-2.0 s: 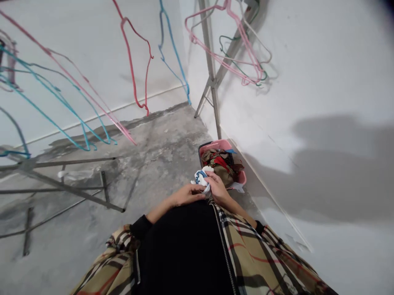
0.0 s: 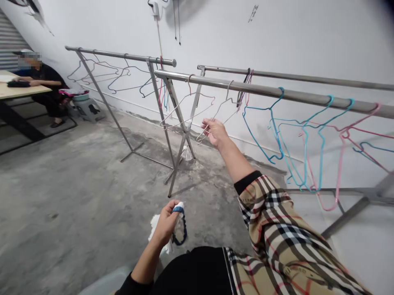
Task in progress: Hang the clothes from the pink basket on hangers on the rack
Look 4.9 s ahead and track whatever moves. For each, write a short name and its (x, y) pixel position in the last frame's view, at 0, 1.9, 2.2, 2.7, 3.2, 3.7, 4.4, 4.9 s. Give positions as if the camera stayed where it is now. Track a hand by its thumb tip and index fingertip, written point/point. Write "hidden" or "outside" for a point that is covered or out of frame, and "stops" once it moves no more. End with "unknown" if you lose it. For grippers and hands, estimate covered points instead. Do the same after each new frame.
white top with blue trim: (172, 227) (194, 218) (164, 200) (147, 207) (161, 196) (191, 187) (193, 203) (193, 206)
pale pink wire hanger: (188, 102) (188, 102) (188, 102) (187, 106) (210, 181) (230, 203) (222, 203) (213, 198)
left hand: (183, 205)/(181, 209) (196, 194)/(195, 196) (167, 182)/(167, 186) (151, 185)/(152, 186) (163, 176)/(162, 177) (190, 170)/(189, 171) (197, 182)/(199, 179) (193, 189)/(193, 183)

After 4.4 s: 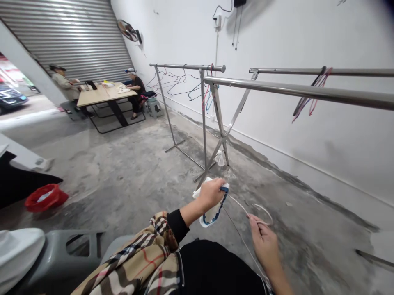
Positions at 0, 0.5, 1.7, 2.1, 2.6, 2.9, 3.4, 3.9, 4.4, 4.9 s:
white top with blue trim: (212, 206) (217, 207) (196, 209) (196, 205) (209, 197) (212, 200) (206, 191) (214, 192) (228, 191) (264, 223)
pale pink wire hanger: (245, 221) (236, 210) (208, 190) (198, 192) (211, 191) (211, 196) (203, 174) (219, 174) (236, 178) (281, 188)
left hand: (222, 188)/(225, 185) (215, 193)/(217, 187) (176, 191)/(178, 186) (164, 196)/(166, 191) (172, 199)/(173, 195) (176, 198)/(178, 193) (177, 178)/(178, 176) (195, 171)/(195, 168) (218, 167)/(219, 165) (226, 170)/(226, 167)
right hand: (252, 219)/(245, 218) (240, 206)/(235, 206) (201, 224)/(205, 223) (209, 211)/(208, 209) (219, 191)/(221, 191) unknown

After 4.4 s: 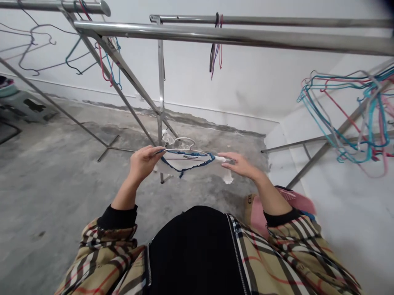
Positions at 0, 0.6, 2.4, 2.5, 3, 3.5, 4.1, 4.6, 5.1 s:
white top with blue trim: (188, 166) (221, 172) hidden hidden (143, 105) stops
red patterned top: hidden hidden (291, 213) (291, 213) (291, 213) (293, 211) (325, 221) (280, 220) (268, 190)
pale pink wire hanger: (187, 152) (221, 143) hidden hidden hidden hidden hidden hidden (160, 65)
left hand: (164, 152)/(165, 149) (174, 151)/(174, 148) (195, 123)/(189, 100) (211, 140)/(212, 125) (270, 209)/(273, 207) (276, 218)/(276, 216) (281, 218)/(273, 215) (268, 189)/(270, 197) (235, 152)/(229, 157)
right hand: (222, 164)/(217, 157) (266, 168)/(262, 162) (249, 226)/(248, 220) (254, 233)/(253, 227) (297, 242)/(300, 243) (297, 224)/(297, 224) (333, 222)/(322, 219) (338, 254)/(319, 244) unknown

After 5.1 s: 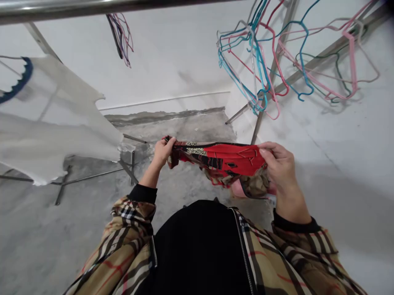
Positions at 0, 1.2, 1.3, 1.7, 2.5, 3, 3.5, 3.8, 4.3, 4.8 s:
red patterned top: (219, 161) (174, 139) (176, 141) (194, 165) (206, 154) (194, 148) (191, 149) (187, 149) (204, 157) (219, 162)
left hand: (175, 139)/(173, 147) (150, 120)/(168, 118) (154, 120)/(172, 120) (180, 136)/(191, 143) (173, 142)/(176, 142) (155, 120)/(157, 120) (166, 116)/(168, 111) (187, 129)/(189, 115) (190, 139)/(189, 142) (200, 155)/(197, 158)

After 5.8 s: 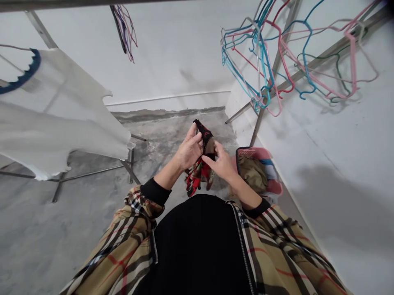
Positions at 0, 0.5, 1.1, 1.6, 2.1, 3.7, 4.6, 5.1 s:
red patterned top: (201, 160) (207, 158) (219, 168) (214, 165) (211, 160) (180, 159) (192, 169) (189, 170)
white wire hanger: (243, 48) (243, 48) (243, 48) (243, 48) (243, 48) (214, 166) (220, 154) (230, 146)
left hand: (203, 133)/(200, 120) (197, 141)/(192, 124) (209, 169)/(209, 161) (196, 148)/(196, 146) (182, 139)/(180, 139) (175, 132)/(170, 137) (191, 147)/(195, 143) (192, 148)/(196, 143)
right hand: (204, 156)/(210, 142) (218, 140)/(215, 140) (225, 143)/(221, 145) (238, 146)/(236, 144) (249, 156)/(242, 150) (227, 167)/(220, 165) (222, 148)/(217, 152) (190, 177)/(189, 161)

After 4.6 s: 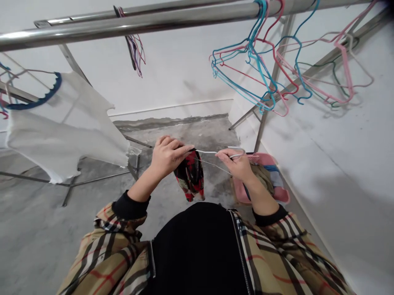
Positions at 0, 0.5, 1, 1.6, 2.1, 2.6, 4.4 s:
red patterned top: (190, 174) (188, 174) (190, 173) (191, 166) (199, 167) (208, 171) (136, 129)
white wire hanger: (215, 158) (224, 151) (200, 147) (195, 146) (195, 146) (201, 140) hidden
left hand: (189, 152)/(193, 148) (189, 153)/(193, 148) (168, 151)/(170, 146) (166, 154)/(169, 149) (167, 153)/(169, 149) (161, 143)/(160, 140) (173, 141)/(167, 133)
right hand: (218, 153)/(214, 157) (189, 182)/(189, 166) (223, 172)/(222, 172) (226, 172)/(222, 171) (234, 155)/(229, 153) (241, 154)/(237, 151) (245, 194)/(245, 190)

